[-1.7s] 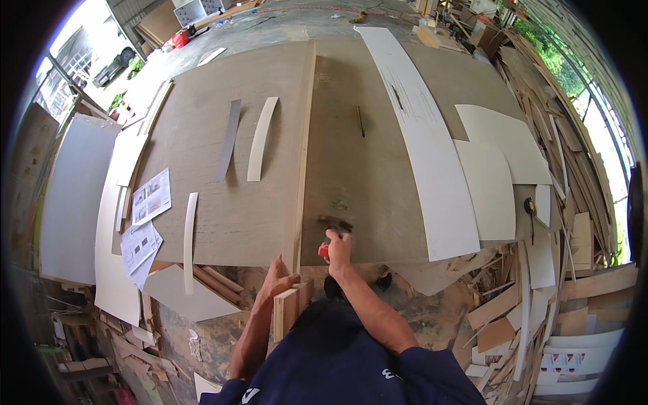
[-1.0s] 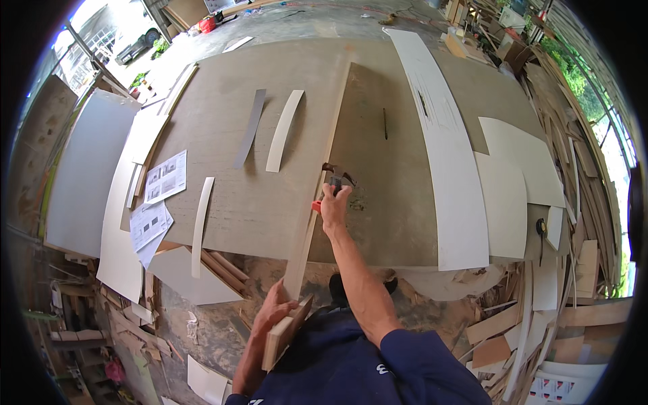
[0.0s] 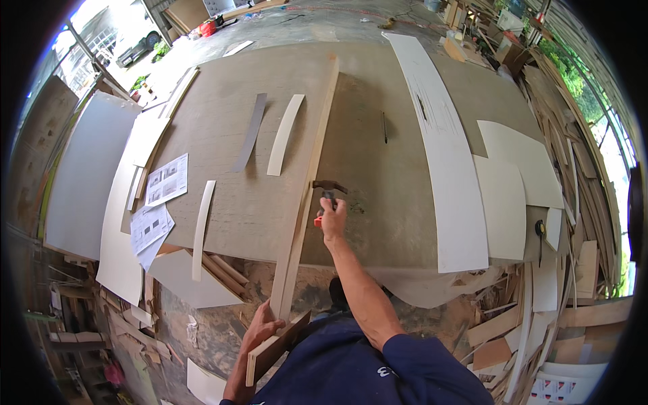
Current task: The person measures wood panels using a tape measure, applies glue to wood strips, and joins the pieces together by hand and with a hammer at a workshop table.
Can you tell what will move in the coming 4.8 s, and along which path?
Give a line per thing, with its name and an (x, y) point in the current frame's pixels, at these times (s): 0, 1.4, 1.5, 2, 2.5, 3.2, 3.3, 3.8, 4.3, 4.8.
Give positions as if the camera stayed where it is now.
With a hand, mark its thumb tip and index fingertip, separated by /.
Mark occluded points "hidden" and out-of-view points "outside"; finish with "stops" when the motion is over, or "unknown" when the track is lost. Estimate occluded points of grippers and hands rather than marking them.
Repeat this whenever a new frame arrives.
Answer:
long speckled panel with wooden edge strips and crosspiece: (308, 190) (312, 197) (304, 190) (341, 167) (351, 162) (357, 153) stops
claw hammer with red and black handle: (327, 199) (356, 175) (351, 196) (427, 246) (407, 240) stops
black and yellow tape measure: (540, 229) (540, 229) (540, 229) (540, 229) (540, 229) (540, 229) (540, 229) (540, 229) (540, 229) (533, 218)
left hand: (285, 325)/(284, 300) (277, 359)/(275, 341) (278, 342)/(277, 322) (357, 269)/(345, 234) (362, 272)/(354, 237) (368, 256)/(354, 224) (363, 249)/(338, 220) (360, 249)/(339, 218) (351, 249)/(331, 219) (359, 234)/(339, 215)
right hand: (323, 197)/(330, 200) (354, 174)/(355, 177) (356, 196)/(355, 198) (426, 249)/(424, 246) (404, 246)/(402, 243) (402, 253)/(414, 240) (403, 256)/(414, 243) (404, 260)/(415, 247) (522, 237)/(532, 233) (525, 213)/(526, 216)

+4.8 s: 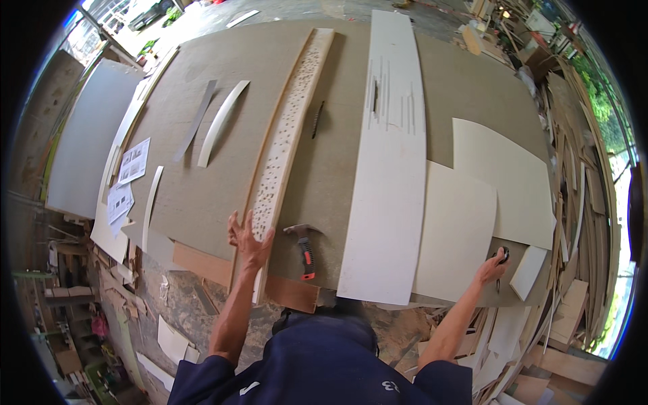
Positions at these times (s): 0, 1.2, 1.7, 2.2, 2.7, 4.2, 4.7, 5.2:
black and yellow tape measure: (502, 255) (358, 131) (357, 134) (357, 134) (357, 135) (356, 136) (296, 145) (221, 205)
left hand: (274, 234)/(255, 213) (294, 220)/(264, 186) (290, 219)/(267, 188) (289, 220)/(268, 188) (289, 221)/(267, 187) (289, 220)/(268, 186) (291, 215)/(268, 185) (295, 210)/(271, 182)
right hand: (496, 245)/(498, 248) (359, 134)/(360, 127) (358, 140)/(358, 134) (358, 139)/(359, 135) (358, 140)/(360, 137) (355, 143)/(357, 139) (293, 151)/(298, 131) (230, 212)/(223, 201)

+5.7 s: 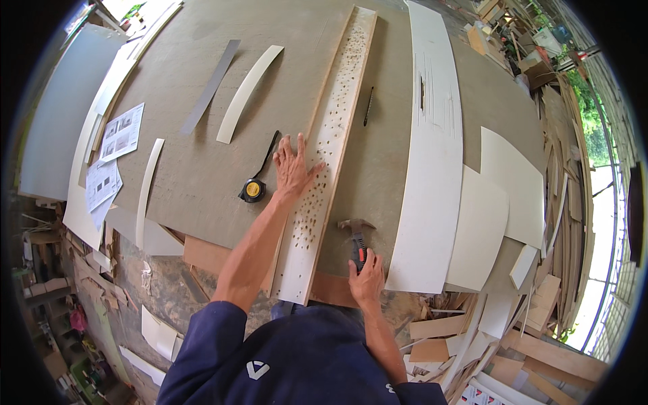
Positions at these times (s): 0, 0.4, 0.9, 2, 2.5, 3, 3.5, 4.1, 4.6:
claw hammer with red and black handle: (358, 246) (347, 242) (313, 239) (353, 146) (350, 141) (356, 61) (362, 34) (377, 28) (365, 33)
left hand: (322, 164)/(300, 135) (330, 170)/(296, 134) (333, 171)/(297, 133) (335, 177)/(300, 140) unknown
right hand: (352, 262)/(369, 252) (334, 258)/(345, 252) (315, 255)/(324, 241) (352, 154)/(362, 155) (348, 150)/(358, 153) (347, 63)/(354, 72) (356, 32)/(361, 41) (360, 32)/(370, 37) (355, 34)/(366, 39)

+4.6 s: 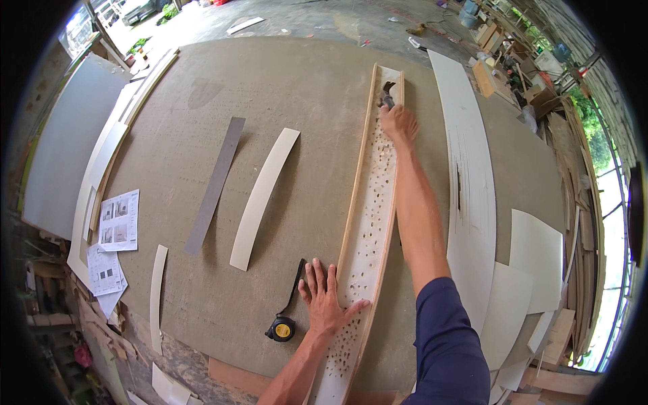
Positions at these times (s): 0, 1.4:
claw hammer with red and black handle: (389, 100) (512, 395)
left hand: (367, 303)/(330, 267) (421, 364)/(396, 353)
right hand: (383, 108)/(394, 114) (513, 401)/(510, 397)

